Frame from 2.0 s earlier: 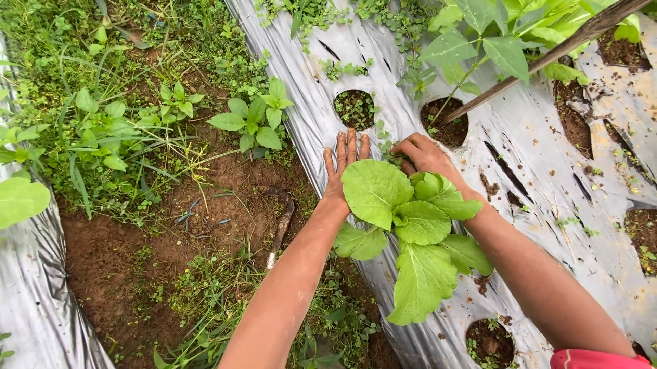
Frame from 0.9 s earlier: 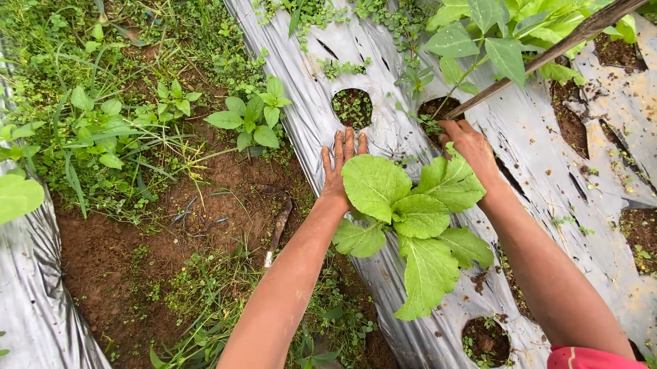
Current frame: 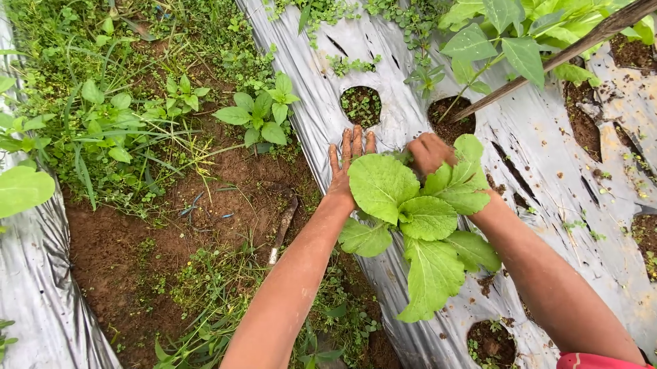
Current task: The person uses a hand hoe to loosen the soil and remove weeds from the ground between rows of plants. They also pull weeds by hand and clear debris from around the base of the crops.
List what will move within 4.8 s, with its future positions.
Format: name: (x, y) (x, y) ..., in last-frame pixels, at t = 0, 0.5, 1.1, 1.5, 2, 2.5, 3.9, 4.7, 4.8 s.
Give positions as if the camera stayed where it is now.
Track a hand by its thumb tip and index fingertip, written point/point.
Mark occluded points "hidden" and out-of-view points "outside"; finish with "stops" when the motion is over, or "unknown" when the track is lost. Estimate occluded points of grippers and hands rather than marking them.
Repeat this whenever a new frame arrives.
clump of small-leaved weeds with soil: (361, 106) (351, 99) (343, 103) (348, 106) (351, 115) (377, 73) hidden hidden hidden
left hand: (384, 172)/(373, 132) (390, 184)/(372, 137) (392, 191)/(374, 140) (391, 194)/(375, 138) (393, 190)/(376, 138) (399, 196)/(372, 134) (208, 273)/(206, 274) (404, 299)/(425, 261) (401, 259)/(438, 229)
right hand: (418, 161)/(418, 151) (363, 114)/(357, 105) (355, 115)/(345, 93) (357, 117)/(350, 107) (370, 117)/(354, 110) (367, 75)/(369, 65) (307, 317)/(280, 297) (463, 257)/(459, 237) (441, 248)/(444, 232)

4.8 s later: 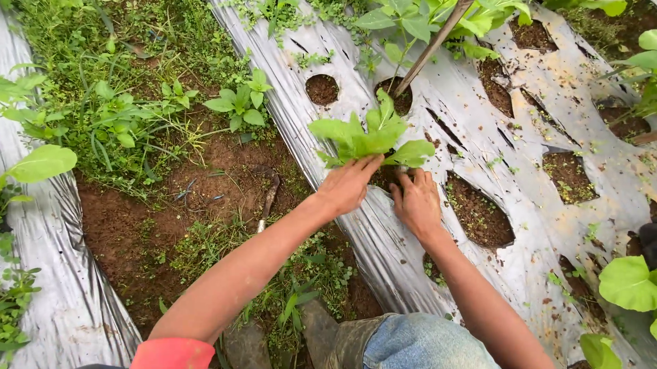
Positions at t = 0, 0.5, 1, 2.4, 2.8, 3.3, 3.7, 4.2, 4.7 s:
left hand: (358, 185)/(384, 159) (353, 170)/(379, 157) (358, 173)/(381, 163) (341, 203)/(352, 181) (285, 214)/(289, 200) (269, 244)/(261, 235) (269, 250)/(255, 247) (274, 258)/(251, 264) (273, 266)/(259, 274)
right hand: (394, 186)/(397, 175) (376, 168)/(381, 163) (370, 188)/(372, 184) (374, 195)/(379, 187) (355, 228)/(350, 221) (359, 237)/(356, 234) (358, 236)/(355, 229) stops

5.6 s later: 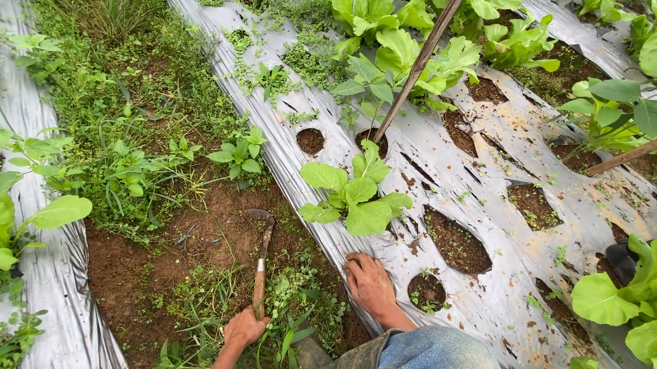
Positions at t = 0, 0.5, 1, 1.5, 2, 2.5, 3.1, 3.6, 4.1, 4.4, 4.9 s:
hand hoe with wooden handle: (261, 264) (259, 264) (259, 264) (259, 264) (259, 264) (260, 260) (263, 253) stops
left hand: (270, 318)/(257, 322) (270, 318)/(258, 318) (270, 317)/(258, 318) (271, 318)/(258, 320) (270, 318)/(259, 318) (269, 292)/(254, 292) (278, 294)/(259, 281) (275, 287)/(257, 286) (271, 282)/(266, 289) (276, 283)/(263, 284) (275, 282)/(260, 284)

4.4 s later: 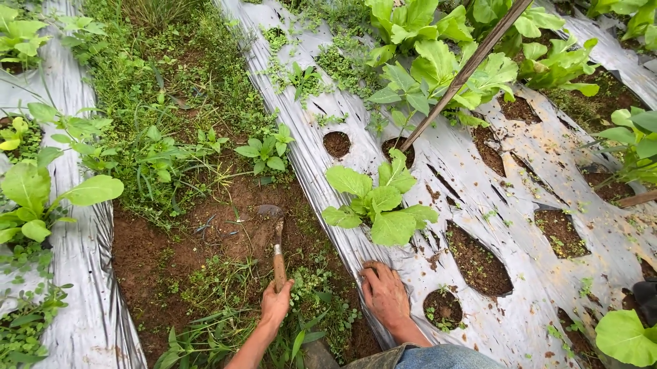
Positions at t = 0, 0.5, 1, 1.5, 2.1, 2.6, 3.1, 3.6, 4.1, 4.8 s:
hand hoe with wooden handle: (278, 249) (275, 250) (276, 250) (276, 256) (276, 256) (275, 251) (275, 243) (284, 246) (294, 248) (307, 241)
left hand: (289, 282)/(275, 281) (288, 281)/(272, 281) (275, 280)/(266, 288) (281, 282)/(262, 282) (288, 303)/(267, 283) (288, 286)/(275, 281) (292, 274)/(278, 272) (304, 281)/(299, 278) (285, 295)/(248, 282) (293, 287)/(286, 256)
right hand: (366, 281)/(362, 274) (365, 281)/(362, 273) (365, 280)/(362, 273) (365, 282)/(362, 274) (365, 281)/(362, 273) (366, 282)/(362, 274) (359, 285)/(361, 274) (304, 265)/(302, 261) (290, 254)/(288, 249) (302, 248)/(302, 244)

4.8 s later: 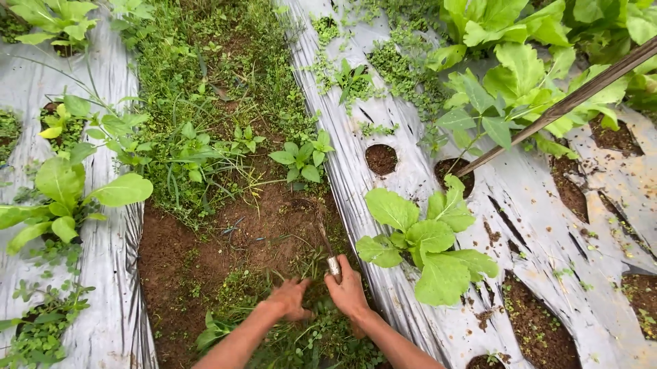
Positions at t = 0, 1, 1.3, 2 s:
hand hoe with wooden handle: (334, 264) (350, 299) (346, 290) (331, 273)
left hand: (313, 316)/(310, 277) (297, 268)/(303, 239) (299, 251)/(310, 229) (254, 279)/(256, 271)
right hand: (328, 274)/(329, 269) (346, 313)/(352, 318) (335, 301)/(339, 305) (333, 285)/(335, 281)

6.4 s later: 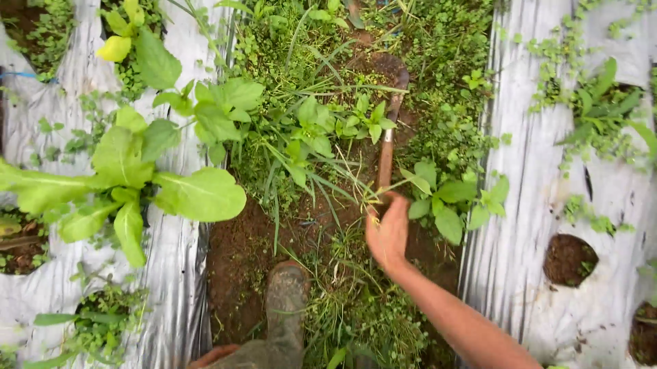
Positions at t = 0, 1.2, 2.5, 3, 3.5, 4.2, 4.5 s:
hand hoe with wooden handle: (389, 133) (389, 133) (387, 124) (371, 145) (374, 164) (359, 245) (384, 208)
left hand: (220, 350)/(232, 338) outside/(159, 345) (318, 254)/(313, 220) (317, 257)/(315, 223) (312, 253)/(312, 224) (335, 228)/(341, 198) (325, 229)/(323, 196)
right hand: (362, 209)/(381, 198) (396, 297)/(399, 269) (368, 163)/(400, 145) (363, 167)/(365, 160) (370, 199)/(378, 185) (362, 282)/(363, 267) (373, 247)/(379, 236)

